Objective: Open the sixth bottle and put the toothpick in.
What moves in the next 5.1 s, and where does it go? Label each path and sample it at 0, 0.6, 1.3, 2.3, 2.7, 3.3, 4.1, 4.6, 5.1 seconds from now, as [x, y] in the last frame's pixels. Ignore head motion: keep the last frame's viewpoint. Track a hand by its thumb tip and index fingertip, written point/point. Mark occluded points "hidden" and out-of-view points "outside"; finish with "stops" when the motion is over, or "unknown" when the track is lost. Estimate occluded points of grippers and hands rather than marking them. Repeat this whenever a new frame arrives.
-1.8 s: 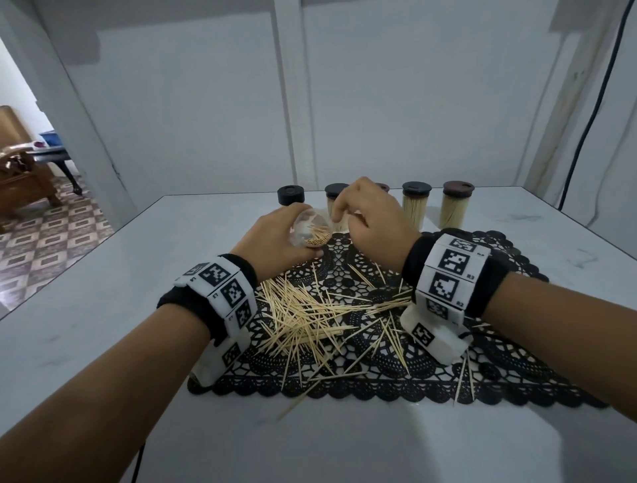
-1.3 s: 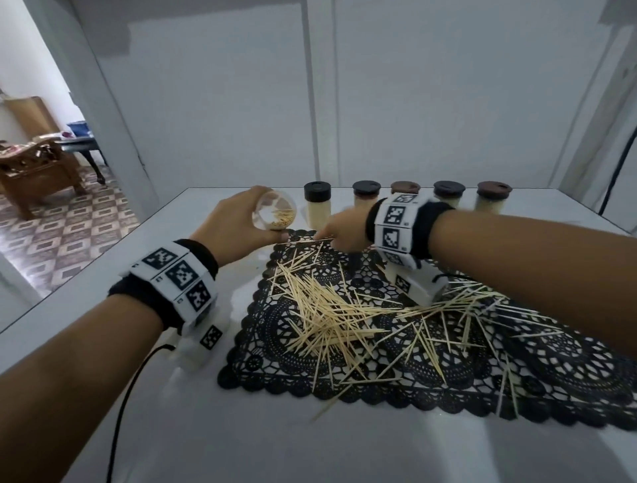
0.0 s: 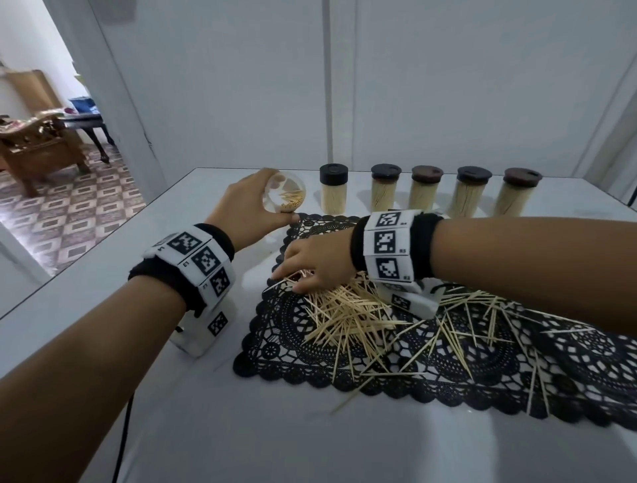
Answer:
clear open toothpick bottle: [285, 193] [297, 199] [305, 206] [304, 206] [305, 207] [307, 207] [309, 209] [314, 219] [355, 251]
bunch of wooden toothpicks: [343, 311] [343, 311] [336, 302] [338, 300] [339, 295] [344, 294] [352, 284] [390, 227] [408, 168]
left hand: [299, 214]/[283, 177] [311, 220]/[297, 183] [317, 226]/[306, 188] [316, 227]/[304, 189] [317, 229]/[307, 191] [318, 229]/[308, 191] [319, 231]/[308, 191] [326, 246]/[319, 207] [367, 280]/[362, 243]
right hand: [291, 285]/[270, 272] [344, 255]/[315, 251] [311, 326]/[371, 304] [334, 326]/[357, 296] [338, 307]/[359, 296] [338, 310]/[361, 294] [345, 296]/[358, 287] [379, 234]/[386, 235] [389, 172]/[391, 181]

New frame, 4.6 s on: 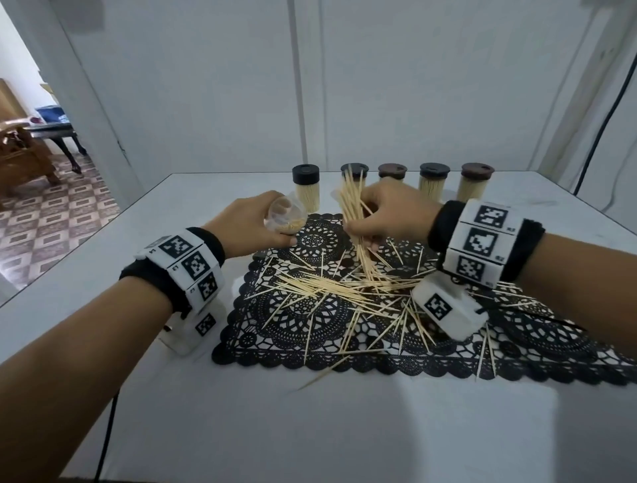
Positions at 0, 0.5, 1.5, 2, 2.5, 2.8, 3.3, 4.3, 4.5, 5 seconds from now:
clear open toothpick bottle: [287, 216] [326, 244] [331, 243] [327, 234] [323, 229] [320, 224] [318, 223] [321, 214] stops
bunch of wooden toothpicks: [355, 219] [365, 164] [339, 223] [330, 228] [324, 228] [321, 224] [320, 222] [322, 217] [322, 217] [318, 220]
left hand: [298, 240]/[291, 205] [337, 269]/[332, 237] [345, 262]/[336, 234] [341, 254]/[333, 226] [339, 249]/[326, 223] [337, 245]/[331, 219] [334, 245]/[325, 212] [335, 238]/[324, 204] [334, 239]/[324, 206] [337, 241]/[329, 207]
right hand: [345, 226]/[352, 227] [348, 168]/[351, 176] [322, 213]/[333, 212] [333, 211]/[333, 210] [333, 210]/[318, 207] [323, 198]/[313, 195] [325, 207]/[327, 207] [343, 191]/[342, 170] [337, 195]/[333, 195] [318, 212]/[321, 211]

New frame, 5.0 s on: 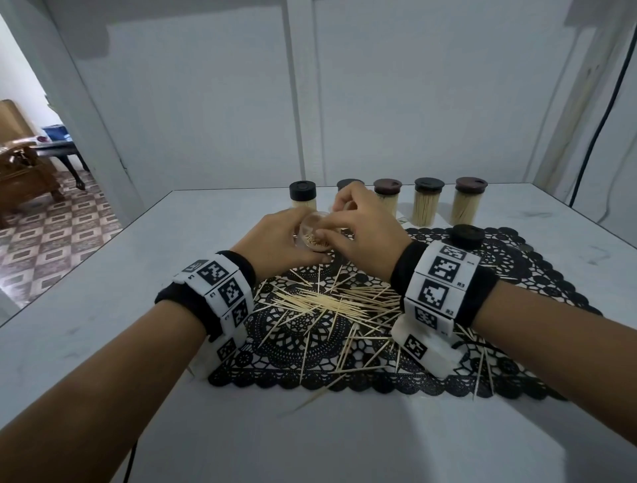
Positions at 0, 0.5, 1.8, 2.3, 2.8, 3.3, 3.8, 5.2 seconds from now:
clear open toothpick bottle: [313, 231] [314, 230] [307, 221] [306, 221] [305, 221] [306, 223] [307, 224] [313, 252]
bunch of wooden toothpicks: hidden hidden hidden hidden [362, 306] [360, 304] [362, 295] [309, 238]
left hand: [332, 257]/[325, 224] [332, 255]/[327, 217] [320, 246]/[310, 209] [319, 244]/[310, 208] [319, 245]/[309, 208] [320, 245]/[310, 209] [321, 247]/[311, 212] [332, 267]/[321, 244]
right hand: [313, 229]/[316, 228] [314, 222]/[323, 221] [345, 234]/[333, 240] [323, 289]/[309, 280] [352, 332]/[360, 292] [360, 298]/[365, 297] [364, 291]/[376, 297] [309, 234]/[313, 230]

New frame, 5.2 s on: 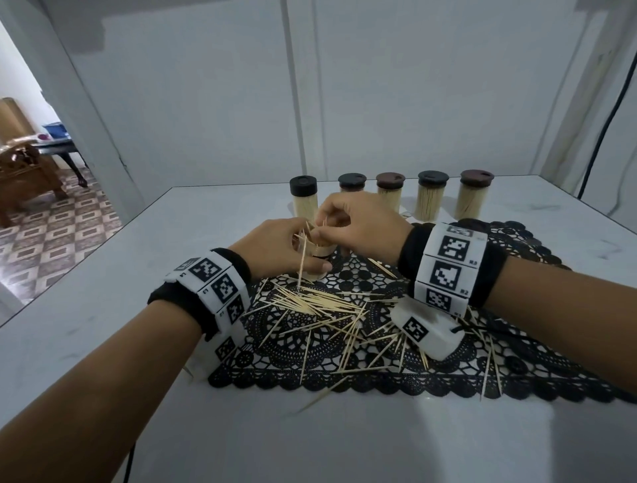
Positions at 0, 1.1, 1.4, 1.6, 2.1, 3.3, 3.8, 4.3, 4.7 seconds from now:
clear open toothpick bottle: [315, 249] [310, 232] [309, 232] [307, 229] [312, 230] [310, 230] [310, 229] [310, 230] [313, 234]
bunch of wooden toothpicks: hidden hidden hidden hidden [503, 296] [503, 296] [504, 315] [493, 300] [383, 210]
left hand: [334, 264]/[322, 240] [319, 250]/[315, 228] [330, 252]/[325, 223] [327, 250]/[323, 224] [331, 254]/[318, 220] [327, 254]/[318, 220] [327, 252]/[318, 219] [327, 252]/[320, 218] [331, 256]/[322, 224]
right hand: [310, 231]/[314, 227] [289, 241]/[292, 223] [302, 216]/[299, 216] [304, 213]/[303, 216] [423, 195]/[415, 204] [507, 320]/[470, 285] [481, 294]/[485, 300] [468, 289]/[491, 294] [368, 216]/[382, 225]

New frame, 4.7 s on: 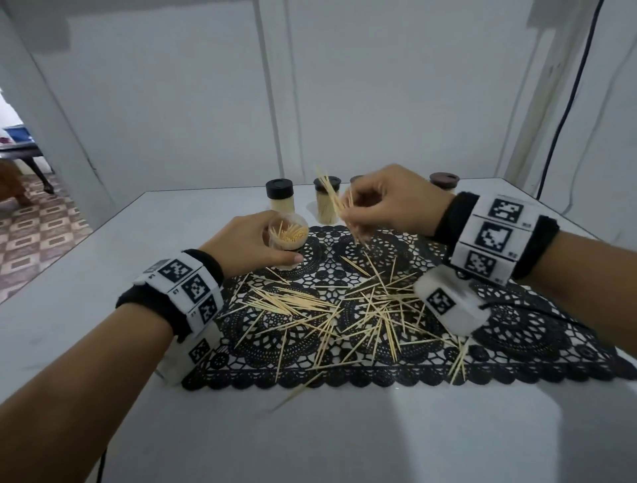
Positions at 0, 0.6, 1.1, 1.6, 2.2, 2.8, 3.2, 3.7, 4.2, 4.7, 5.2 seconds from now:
clear open toothpick bottle: [288, 235] [288, 250] [290, 254] [289, 248] [288, 244] [287, 234] stops
bunch of wooden toothpicks: [340, 206] [278, 218] [284, 235] [280, 229] [282, 234] hidden hidden hidden hidden hidden hidden
bunch of wooden toothpicks: hidden hidden hidden hidden hidden hidden hidden [376, 275] [423, 293] [426, 297] [404, 298]
left hand: [305, 256]/[296, 225] [307, 261]/[300, 235] [307, 268]/[303, 240] [305, 260]/[299, 239] [307, 258]/[296, 236] [306, 253]/[294, 225] stops
right hand: [339, 216]/[352, 224] [281, 217]/[282, 221] [288, 227]/[290, 223] [284, 234]/[280, 222] [286, 219]/[283, 219] [339, 193]/[336, 195] [390, 249]/[346, 249] [377, 269]/[375, 268] [429, 308]/[397, 295] [435, 346]/[437, 347] [397, 313]/[385, 265]

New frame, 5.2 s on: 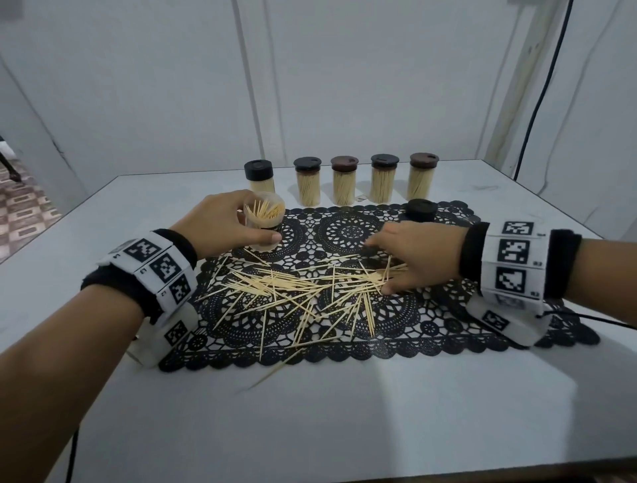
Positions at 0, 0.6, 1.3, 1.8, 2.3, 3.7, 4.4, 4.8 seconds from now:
clear open toothpick bottle: [264, 217] [264, 217] [264, 217] [264, 217] [264, 218] [268, 236] [268, 228] [266, 228]
bunch of wooden toothpicks: [383, 276] [380, 274] [380, 284] [379, 283] [370, 269] [270, 215] [266, 212] [268, 219]
left hand: [283, 234]/[272, 209] [283, 234]/[272, 210] [282, 234]/[272, 210] [283, 235]/[272, 210] [283, 234]/[272, 210] [286, 246]/[276, 226] [285, 243]/[277, 220] [280, 244]/[273, 215]
right hand: [376, 290]/[365, 244] [366, 281]/[381, 262] [375, 287]/[374, 283] [376, 281]/[378, 283] [368, 277]/[374, 274] [263, 220]/[264, 223] [273, 190]/[273, 199] [297, 212]/[320, 218]

